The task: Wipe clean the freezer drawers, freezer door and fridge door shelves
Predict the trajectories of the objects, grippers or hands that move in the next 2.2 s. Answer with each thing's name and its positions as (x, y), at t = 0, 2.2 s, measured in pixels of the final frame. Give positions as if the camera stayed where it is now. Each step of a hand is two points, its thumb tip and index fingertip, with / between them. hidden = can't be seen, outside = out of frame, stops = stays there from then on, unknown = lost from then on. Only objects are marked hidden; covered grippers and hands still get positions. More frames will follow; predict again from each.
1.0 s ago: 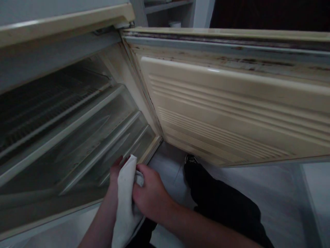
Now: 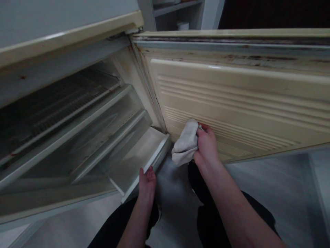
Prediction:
small clear freezer drawer: (142, 163) (136, 157)
left hand: (144, 168)/(148, 166) (137, 194)/(144, 181)

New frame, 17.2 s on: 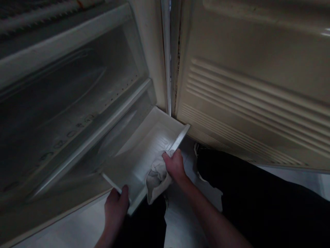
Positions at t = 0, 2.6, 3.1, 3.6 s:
white cleaning cloth: (157, 179) (127, 154) (134, 155) hidden
small clear freezer drawer: (147, 157) (133, 146) (128, 148) (110, 160)
right hand: (163, 154)/(170, 154) (133, 131)/(140, 130) (134, 136)/(136, 135) unknown

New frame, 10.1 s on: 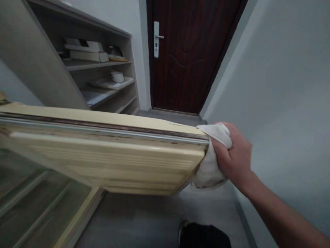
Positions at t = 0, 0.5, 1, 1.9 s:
white cleaning cloth: (212, 157) (212, 156) (207, 149) (68, 122)
right hand: (214, 134)/(212, 128) (212, 134)/(209, 127) (209, 125)/(207, 117) outside

